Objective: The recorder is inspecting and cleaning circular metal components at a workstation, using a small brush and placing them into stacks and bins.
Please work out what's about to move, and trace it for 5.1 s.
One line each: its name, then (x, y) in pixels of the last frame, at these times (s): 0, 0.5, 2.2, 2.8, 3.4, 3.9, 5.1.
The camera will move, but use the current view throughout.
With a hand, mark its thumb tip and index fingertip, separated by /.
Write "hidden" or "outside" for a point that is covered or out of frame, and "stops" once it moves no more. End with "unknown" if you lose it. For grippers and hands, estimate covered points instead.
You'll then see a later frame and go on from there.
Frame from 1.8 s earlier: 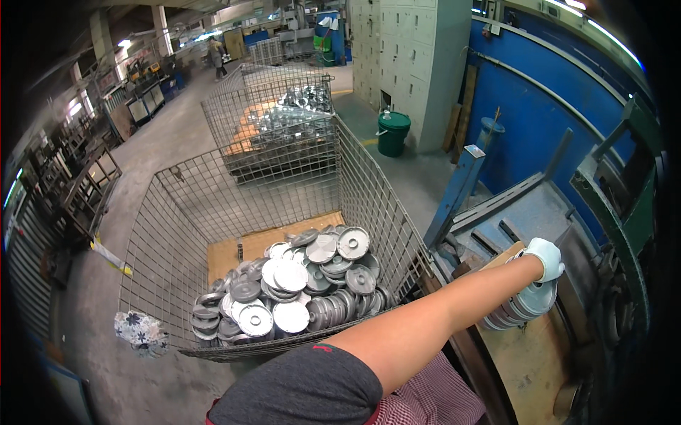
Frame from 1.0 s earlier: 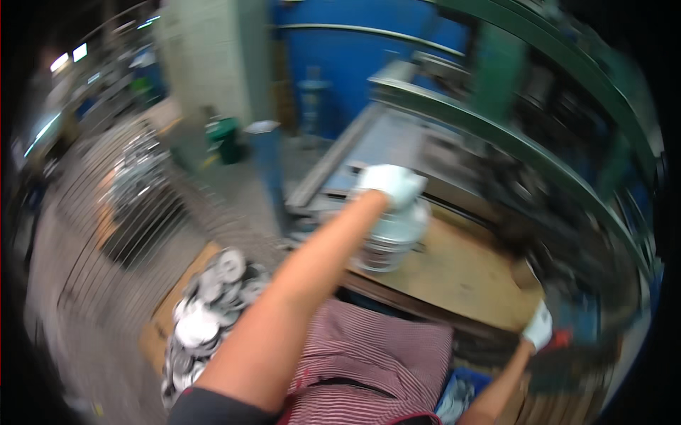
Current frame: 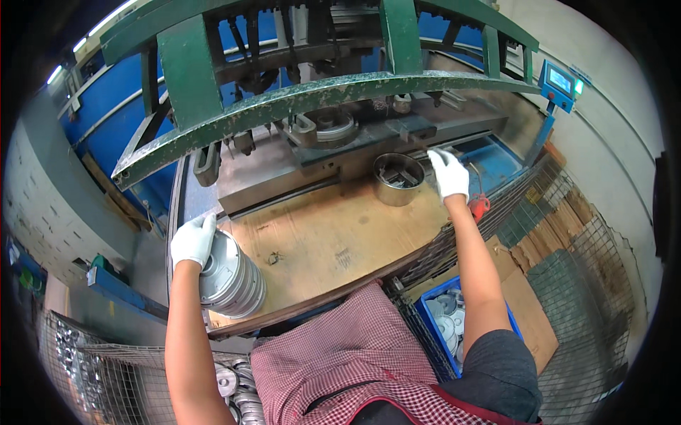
small wooden-handled brush: (404, 175) (382, 118) (362, 154) (407, 182) stops
right hand: (429, 153)/(435, 150) (383, 129)/(389, 127) (373, 170)/(378, 160) (423, 198)/(436, 184) (436, 201)/(441, 195) (438, 201)/(442, 196) (435, 205)/(439, 201)

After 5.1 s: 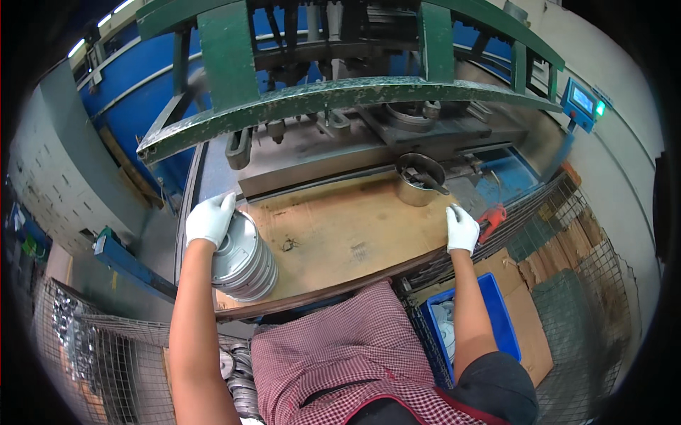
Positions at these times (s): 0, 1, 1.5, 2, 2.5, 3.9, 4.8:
red air blow gun: (494, 218) (469, 148) (434, 136) (406, 124) (413, 137) (479, 228) (487, 217)
round silver metal cover: (412, 110) (412, 110) (412, 110) (412, 110) (412, 110) (272, 149) (321, 255)
left hand: (232, 196)/(229, 200) (234, 199)/(227, 203) (239, 205)/(233, 211) (241, 209)/(235, 218) (242, 206)/(238, 217) (245, 207)/(241, 217) (233, 206)/(227, 209)
right hand: (450, 210)/(454, 206) (456, 158)/(464, 149) (426, 148)/(435, 145) (403, 137)/(415, 131) (415, 149)/(426, 142) (280, 153)/(291, 142) (468, 210)/(495, 210)

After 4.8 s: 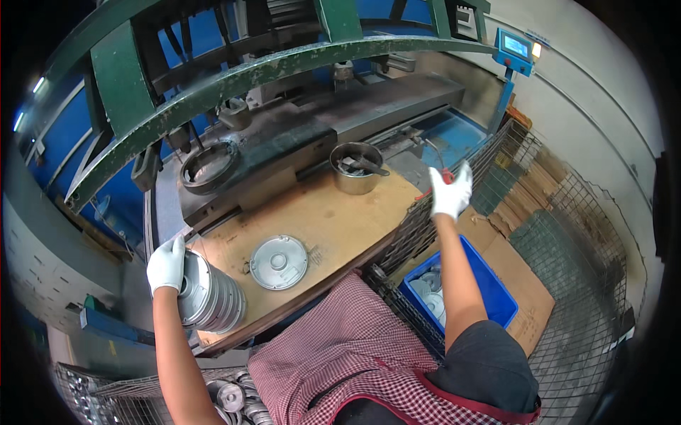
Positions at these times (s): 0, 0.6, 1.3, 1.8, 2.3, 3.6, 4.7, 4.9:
red air blow gun: (447, 177) (309, 189) (445, 167) (445, 189) (445, 189) (353, 233) (382, 218) (453, 167)
round silver metal cover: (279, 261) (279, 261) (279, 261) (279, 261) (279, 261) (281, 260) (280, 264) (293, 269)
round silver metal cover: (187, 286) (187, 286) (183, 284) (206, 187) (214, 160) (208, 163) stops
left hand: (180, 237)/(178, 242) (188, 237)/(190, 248) (221, 303)/(203, 289) (223, 207)/(212, 206) (216, 177)/(214, 168) (295, 294)/(272, 283) (295, 293)/(274, 287) (299, 306)/(277, 296)
right hand: (424, 175)/(454, 168) (305, 208)/(316, 185) (429, 174)/(443, 163) (395, 186)/(401, 178) (396, 187)/(400, 185) (350, 243)/(358, 232) (378, 233)/(390, 213) (430, 171)/(442, 166)

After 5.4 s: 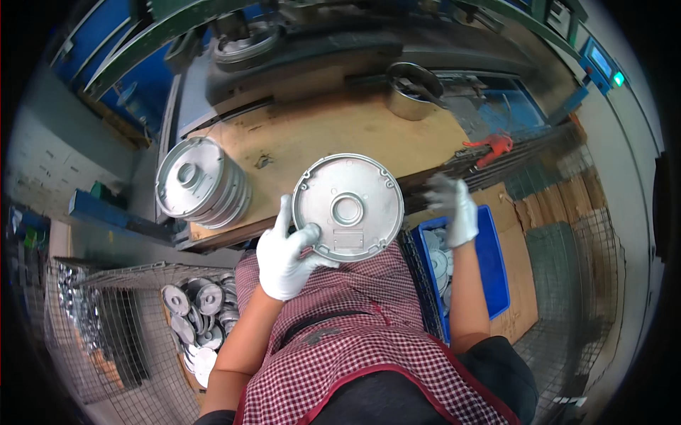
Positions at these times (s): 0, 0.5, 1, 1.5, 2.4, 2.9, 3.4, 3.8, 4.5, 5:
round silver metal cover: (347, 208) (436, 251) hidden hidden hidden hidden hidden hidden hidden hidden
round silver metal cover: (188, 175) (188, 175) (188, 175) (188, 175) (188, 175) (188, 175) (181, 163) (175, 169) (197, 165) (195, 166)
left hand: (337, 262)/(314, 231) (300, 201)/(294, 185) (300, 202)/(292, 186) (206, 164)/(193, 157) (212, 117)/(210, 133) (186, 107)/(191, 116) (163, 143)/(163, 143) (151, 143)/(157, 142) (212, 115)/(205, 131) (209, 116)/(203, 132)
right hand: (460, 182)/(444, 177) (439, 252)/(433, 255) (408, 201)/(413, 200) (446, 124)/(454, 132) (449, 123)/(457, 132) (452, 121)/(458, 130) (453, 121)/(457, 130) (451, 122)/(456, 131) (436, 105)/(450, 92) (437, 93)/(447, 88)

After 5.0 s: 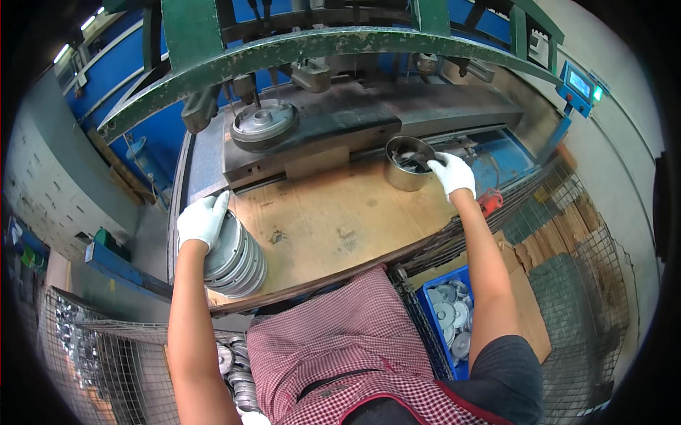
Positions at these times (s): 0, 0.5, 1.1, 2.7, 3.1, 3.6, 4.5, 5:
small wooden-handled brush: (422, 159) (346, 88) (361, 85) (419, 162) (419, 162) (419, 162) (293, 258) (302, 268)
round silver metal cover: (215, 242) (213, 242) (214, 243) (202, 240) (193, 271) (202, 285) (250, 293) (252, 295)
left hand: (224, 193)/(217, 207) (223, 198)/(217, 211) (222, 197)/(216, 211) (174, 242)/(165, 230) (158, 277)/(149, 260) (160, 289)/(155, 271) (208, 291)/(197, 271) (205, 295)/(194, 275)
right hand: (429, 163)/(438, 156) (342, 92)/(352, 86) (375, 99)/(383, 92) (458, 180)/(460, 177) (461, 179)/(464, 178) (438, 170)/(454, 150) (336, 280)/(327, 258) (339, 294)/(333, 273)

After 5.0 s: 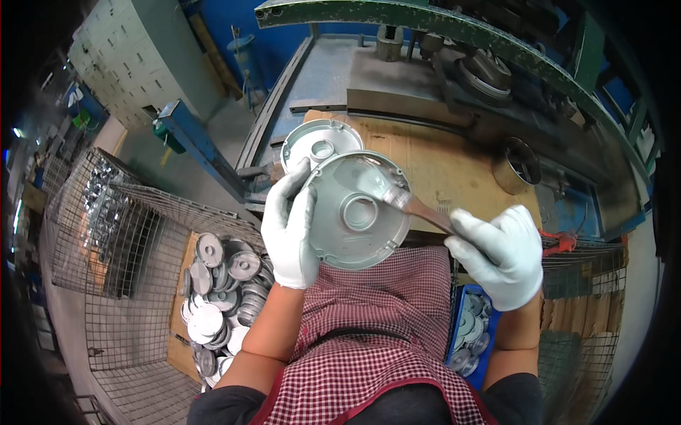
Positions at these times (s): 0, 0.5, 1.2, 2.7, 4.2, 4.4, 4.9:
small wooden-handled brush: (417, 207) (536, 163) (540, 154) hidden (528, 170) stops
round silver metal cover: (359, 211) (296, 164) (220, 182) (330, 148) stops
left hand: (306, 190)/(301, 165) (268, 175)/(299, 168) (248, 179)/(264, 166) (343, 109)/(332, 115) (338, 105)/(325, 118) (335, 109)/(324, 115) (346, 105)/(335, 114)
right hand: (453, 248)/(464, 224) (559, 195)/(561, 185) (555, 195)/(555, 172) (477, 79)/(474, 78) (530, 180)/(535, 173) (535, 200)/(542, 201) (540, 209)/(540, 214)

